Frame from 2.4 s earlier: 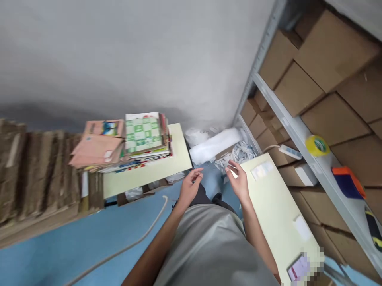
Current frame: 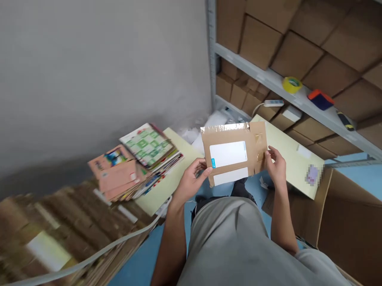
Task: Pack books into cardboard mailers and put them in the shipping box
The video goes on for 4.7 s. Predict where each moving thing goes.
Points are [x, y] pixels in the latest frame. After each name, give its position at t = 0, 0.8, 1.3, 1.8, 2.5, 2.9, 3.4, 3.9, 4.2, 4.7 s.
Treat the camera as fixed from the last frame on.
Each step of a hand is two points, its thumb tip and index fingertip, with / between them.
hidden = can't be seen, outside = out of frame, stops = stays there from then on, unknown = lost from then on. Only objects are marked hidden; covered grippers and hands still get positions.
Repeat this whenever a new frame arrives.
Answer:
small cardboard mailer box with white labels: [233, 153] [283, 149] [283, 148] [284, 148] [286, 148] [286, 149] [284, 149] [282, 151] [280, 148] [278, 149]
left hand: [212, 167]/[209, 167] [272, 144]/[273, 143] [271, 141]/[273, 140] [272, 142]/[272, 142] [280, 151]/[278, 145] [277, 147]/[279, 138] [277, 144]/[274, 144] [276, 144]/[271, 146] [274, 142]/[271, 145] [273, 141]/[268, 143]
right hand: [266, 151]/[267, 147] [293, 159]/[292, 156] [305, 155]/[299, 156] [296, 155]/[297, 154] [289, 153]/[289, 153] [294, 155]/[296, 150] [293, 153]/[292, 154] [293, 153]/[287, 153] [292, 150]/[285, 150] [289, 150]/[285, 150]

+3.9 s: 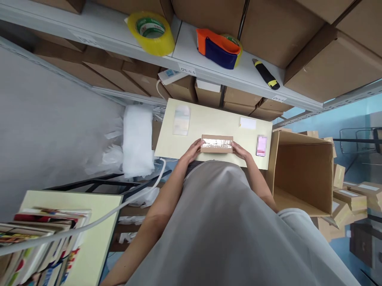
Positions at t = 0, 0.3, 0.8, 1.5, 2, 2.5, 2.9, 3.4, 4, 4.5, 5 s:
small cardboard mailer box with white labels: [217, 144] [213, 141] [213, 141] [212, 142] [205, 135] stops
orange and blue tape dispenser: [219, 49] [219, 49] [219, 49] [219, 49] [216, 42] [213, 50] [215, 110] [219, 137] [212, 136] [218, 138] [220, 140]
left hand: [204, 141]/[205, 140] [201, 139]/[203, 139] [203, 135]/[202, 137] [201, 136]/[200, 131] [207, 79]/[206, 68] [204, 95]/[202, 84] [214, 125]/[214, 123] [213, 144]/[214, 139] [191, 140]/[192, 131] [195, 146]/[199, 144] [195, 148]/[202, 145]
right hand: [229, 143]/[227, 140] [227, 139]/[224, 137] [227, 136]/[226, 136] [225, 139]/[226, 134] [216, 70]/[220, 50] [220, 68]/[221, 56] [213, 120]/[221, 116] [216, 143]/[223, 142] [225, 146]/[222, 140] [231, 146]/[222, 141] [232, 146]/[223, 143]

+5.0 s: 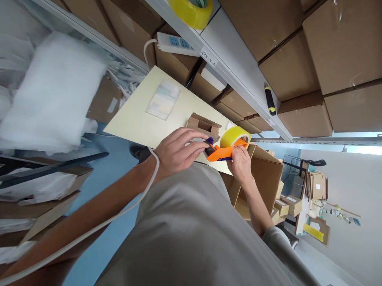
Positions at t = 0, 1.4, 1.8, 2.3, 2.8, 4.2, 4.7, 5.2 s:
small cardboard mailer box with white labels: [204, 127] [204, 127] [204, 127] [204, 127] [204, 127] [204, 127] [202, 137] [207, 140]
orange and blue tape dispenser: [228, 146] [203, 156] [224, 135] [219, 119] [213, 136] [209, 141] [207, 142] [222, 145]
left hand: [201, 148]/[208, 146] [196, 148]/[190, 148] [192, 126]/[184, 128] [191, 123]/[183, 125] [184, 133]/[175, 134] [180, 133]/[179, 133] [188, 132]/[183, 132] [190, 135]/[187, 134]
right hand: [230, 153]/[224, 149] [203, 164]/[209, 158] [224, 141]/[231, 142] [215, 119]/[223, 124] [211, 139]/[218, 141] [205, 147]/[207, 145] [202, 146]/[205, 146] [215, 150]/[221, 155]

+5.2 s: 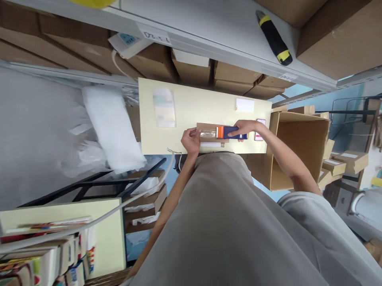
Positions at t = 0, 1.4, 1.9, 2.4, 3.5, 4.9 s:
small cardboard mailer box with white labels: [211, 134] [215, 145] [215, 146] [213, 146] [208, 131] [202, 128]
orange and blue tape dispenser: [231, 132] [241, 129] stops
left hand: [199, 129]/[196, 129] [194, 133]/[191, 131] [200, 134]/[196, 134] [198, 137]/[195, 135] [183, 130]/[180, 121] [191, 139]/[187, 132]
right hand: [225, 140]/[236, 140] [239, 136]/[241, 132] [213, 134]/[224, 129] [222, 133]/[225, 129] [227, 125]/[224, 123] [220, 124]/[219, 118]

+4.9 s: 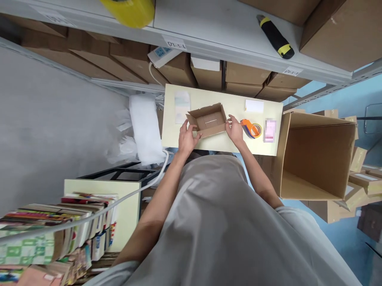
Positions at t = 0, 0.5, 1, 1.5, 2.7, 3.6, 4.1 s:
small pale book in plastic wrap: [182, 107] [182, 107] [182, 107] hidden [211, 128] hidden hidden
left hand: [200, 134]/[198, 128] [199, 132]/[196, 119] [183, 111]/[174, 108] unknown
right hand: [227, 121]/[227, 116] [231, 127]/[230, 132] [231, 137]/[234, 136] [218, 129]/[221, 128] [207, 127]/[209, 122] unknown

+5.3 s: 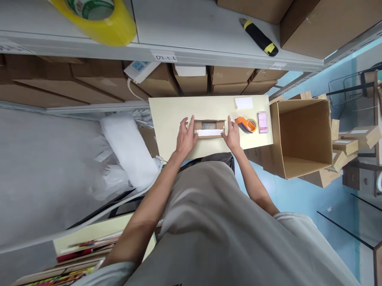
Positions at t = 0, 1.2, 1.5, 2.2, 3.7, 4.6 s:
orange and blue tape dispenser: [245, 125] [245, 124] [245, 124] [222, 123] [205, 148] [218, 143]
left hand: [197, 133]/[194, 118] [190, 127]/[193, 126] [200, 133]/[204, 130] [217, 139]/[215, 135] [203, 139]/[200, 139] [197, 132]/[196, 135]
right hand: [224, 132]/[226, 119] [243, 129]/[245, 125] [245, 130]/[246, 125] [220, 135]/[218, 129] [206, 159]/[206, 147] [220, 147]/[230, 151]

